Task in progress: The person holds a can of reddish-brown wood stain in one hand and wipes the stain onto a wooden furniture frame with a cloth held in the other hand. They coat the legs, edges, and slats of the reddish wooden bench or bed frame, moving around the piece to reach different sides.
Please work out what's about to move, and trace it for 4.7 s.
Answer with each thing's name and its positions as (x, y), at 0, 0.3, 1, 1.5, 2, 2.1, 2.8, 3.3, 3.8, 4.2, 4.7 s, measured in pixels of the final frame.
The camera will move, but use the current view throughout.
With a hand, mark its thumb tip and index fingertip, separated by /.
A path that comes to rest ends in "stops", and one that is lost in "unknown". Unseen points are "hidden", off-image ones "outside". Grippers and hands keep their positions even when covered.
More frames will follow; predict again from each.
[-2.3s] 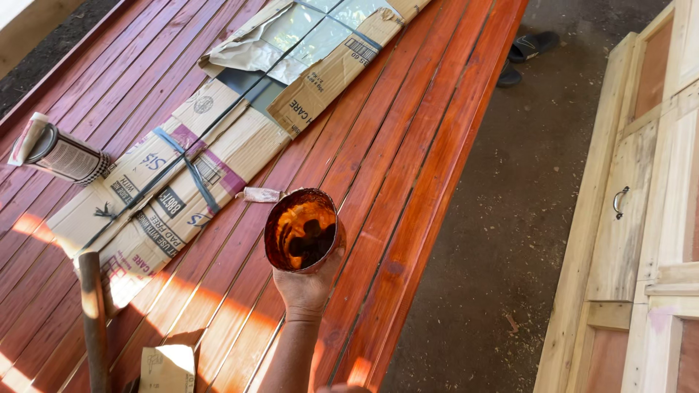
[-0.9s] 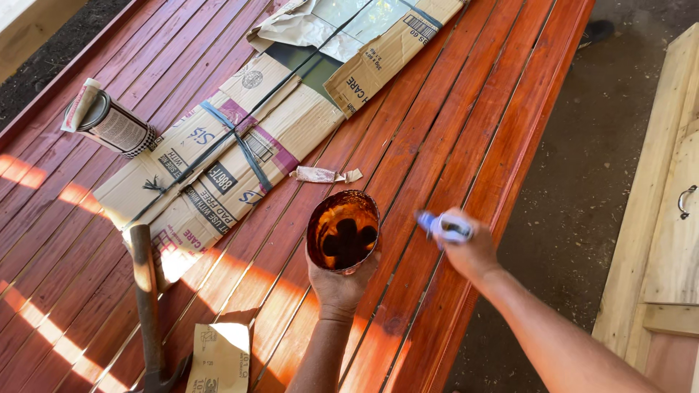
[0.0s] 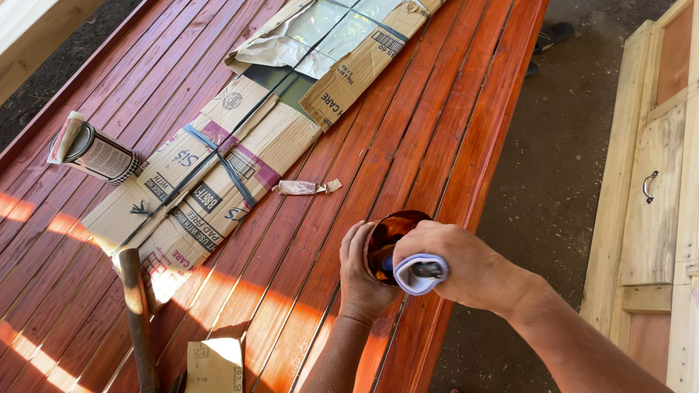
round plastic container of wood stain: (391, 242) (401, 245) (397, 228) (398, 232) (406, 265) (398, 272) (385, 237) (379, 227) (390, 259) (374, 274) (374, 240)
paintbrush wrapped in blue-white cloth: (413, 271) (426, 278) (513, 278) (484, 296) outside outside (470, 305) (493, 264) outside outside (477, 286)
left hand: (411, 268)/(370, 223) (423, 274)/(384, 226) (426, 251)/(385, 223) (427, 258)/(397, 231) (437, 297)/(403, 262) (430, 305)/(399, 271) (416, 263)/(381, 233) (410, 251)/(377, 222) (422, 292)/(385, 254) (406, 306)/(369, 268) (408, 264)/(368, 231)
right hand: (404, 276)/(398, 268) (413, 286)/(412, 276) (539, 278)/(528, 277) (493, 292)/(487, 293) outside outside (477, 297)/(476, 294) (505, 260)/(500, 259) outside (449, 386)/(463, 377) (486, 279)/(482, 280)

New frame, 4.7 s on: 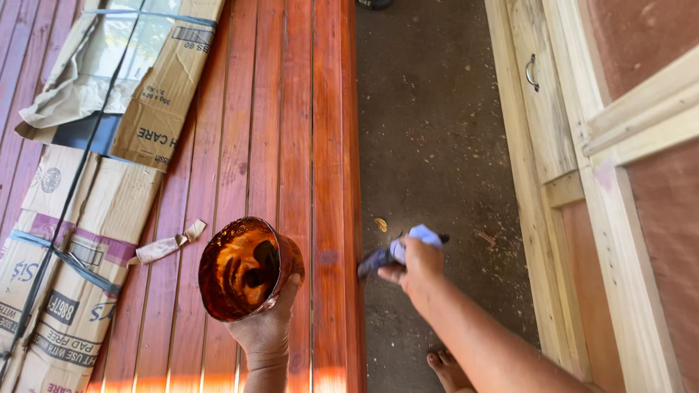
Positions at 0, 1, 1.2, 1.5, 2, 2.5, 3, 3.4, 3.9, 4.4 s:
round plastic container of wood stain: (247, 270) (246, 321) (243, 350) (237, 376) (234, 350) (240, 267) (236, 265) (229, 327) outside outside
paintbrush wrapped in blue-white cloth: (399, 251) (403, 359) outside outside outside (406, 292) (411, 200) (414, 345) outside outside
left hand: (295, 277)/(239, 261) (301, 332)/(241, 313) (300, 363)/(237, 343) (299, 384)/(232, 368) (289, 361)/(225, 344) (289, 273)/(229, 259) (286, 268)/(232, 255) (289, 336)/(233, 318) outside outside
right hand: (403, 241)/(403, 242) (409, 350)/(403, 353) outside outside (414, 361)/(436, 342) (408, 281)/(409, 277) (417, 198)/(411, 199) (418, 336)/(412, 336) outside outside

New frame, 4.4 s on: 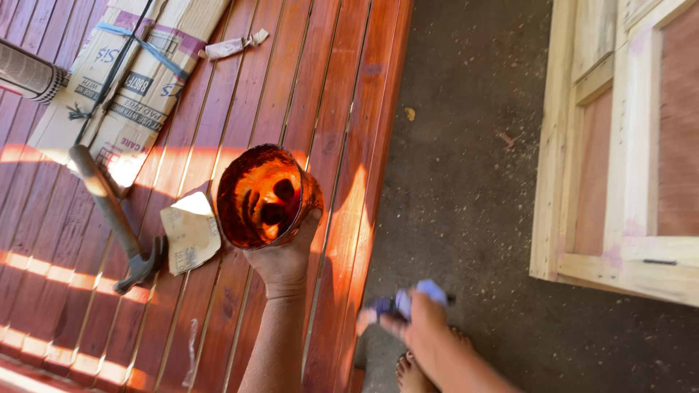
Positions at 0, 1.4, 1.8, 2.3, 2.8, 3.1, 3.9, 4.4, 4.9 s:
round plastic container of wood stain: (265, 198) (205, 230) (224, 214) (243, 214) (250, 217) (244, 229) (245, 243) (259, 235) (290, 237)
paintbrush wrapped in blue-white cloth: (403, 303) (360, 251) (382, 245) (416, 178) (410, 201) (407, 183) (396, 157) (380, 233) (282, 269)
left hand: (317, 208)/(279, 192) (258, 234)/(205, 224) (279, 217)/(226, 208) (295, 215)/(243, 207) (300, 220)/(258, 209) (296, 233)/(255, 218) (293, 249)/(252, 235) (302, 241)/(236, 235) (323, 249)/(253, 233)
right hand: (417, 292)/(408, 291) (351, 265)/(352, 256) (380, 250)/(375, 242) (407, 180)/(421, 170) (401, 195)/(410, 194) (402, 184)/(413, 182) (391, 162)/(395, 153) (374, 240)/(379, 226) (283, 280)/(266, 268)

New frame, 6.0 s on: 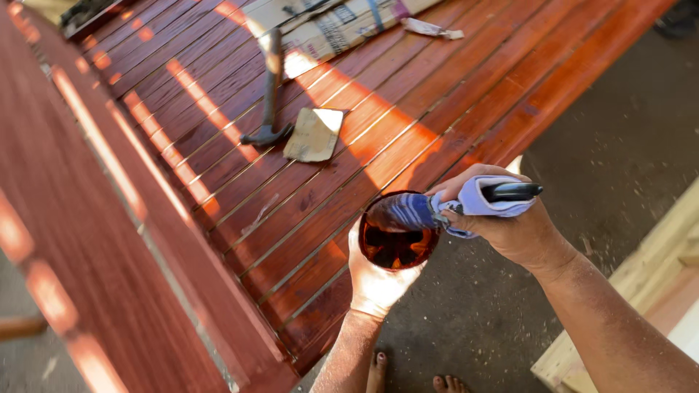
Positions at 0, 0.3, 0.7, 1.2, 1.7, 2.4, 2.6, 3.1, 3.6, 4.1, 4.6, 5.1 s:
round plastic container of wood stain: (399, 231) (370, 279) (325, 374) outside outside outside outside outside outside outside outside outside
paintbrush wrapped in blue-white cloth: (453, 204) (418, 231) (350, 309) (328, 281) (290, 299) (339, 307) (338, 303) (309, 315) (255, 356) (310, 315) (341, 301) (339, 318)
left hand: (428, 254)/(383, 211) (405, 289)/(343, 253) (353, 364)/(312, 329) outside outside outside outside outside outside outside outside outside
right hand: (443, 218)/(444, 199) (429, 223)/(429, 208) (373, 291)/(365, 283) (350, 262)/(343, 261) (306, 280)/(298, 286) (340, 297)/(342, 294) (337, 299)/(342, 292) (303, 314)/(306, 303) (242, 356)/(247, 348) (325, 305)/(317, 303) (339, 305)/(343, 297) (339, 318)/(340, 309)

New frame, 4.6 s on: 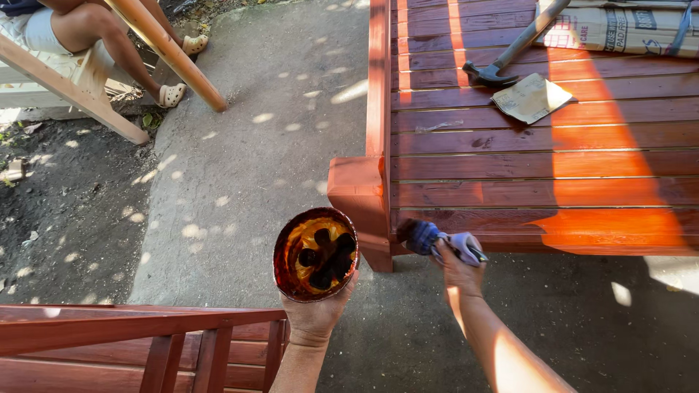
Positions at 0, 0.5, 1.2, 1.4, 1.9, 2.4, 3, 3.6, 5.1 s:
round plastic container of wood stain: (316, 254) (315, 252) (314, 242) (306, 237) (278, 231) (282, 222) (274, 226) (279, 225) (271, 219)
paintbrush wrapped in blue-white cloth: (442, 242) (432, 252) (440, 190) (452, 171) (403, 157) (424, 150) (451, 170) (457, 179) (366, 114)
left hand: (355, 281)/(311, 244) (356, 274)/(313, 240) (296, 256)/(310, 223) (349, 256)/(305, 225) (326, 248)/(267, 223) (302, 249)/(277, 206) (324, 245)/(263, 213) (328, 246)/(271, 214) (231, 229)/(264, 201)
right hand: (439, 243)/(446, 241) (433, 251)/(437, 247) (438, 182)/(442, 181) (450, 164)/(468, 162) (402, 154)/(410, 146) (423, 143)/(433, 139) (452, 169)/(462, 159) (458, 190)/(462, 179) (356, 111)/(367, 92)

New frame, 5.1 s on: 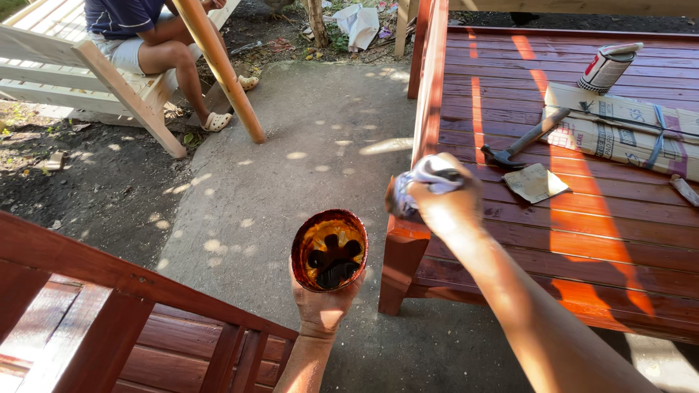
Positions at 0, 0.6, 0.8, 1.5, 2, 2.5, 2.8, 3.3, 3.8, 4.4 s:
round plastic container of wood stain: (329, 251) (335, 251) (334, 250) (347, 253) (348, 252) (351, 250) (352, 250) (349, 267) (361, 288) (366, 309)
paintbrush wrapped in blue-white cloth: (421, 186) (402, 197) (407, 200) (470, 214) (470, 194) (475, 188) (473, 222) (459, 214) (484, 238) (394, 320)
left hand: (299, 253)/(324, 235) (353, 274)/(329, 241) (367, 269)/(330, 239) (377, 275)/(336, 243) (380, 271)/(344, 239) (383, 273)/(344, 237) (382, 273)/(353, 239) (380, 290)/(353, 257) (395, 307)/(365, 278) (396, 328)/(348, 292)
right hand: (414, 183)/(424, 171) (395, 192)/(395, 177) (399, 202)/(403, 193) (465, 213)/(478, 209) (467, 196)/(479, 192) (469, 196)/(477, 185) (471, 231)/(470, 220) (459, 202)/(462, 195) (475, 237)/(481, 235) (415, 342)/(394, 325)

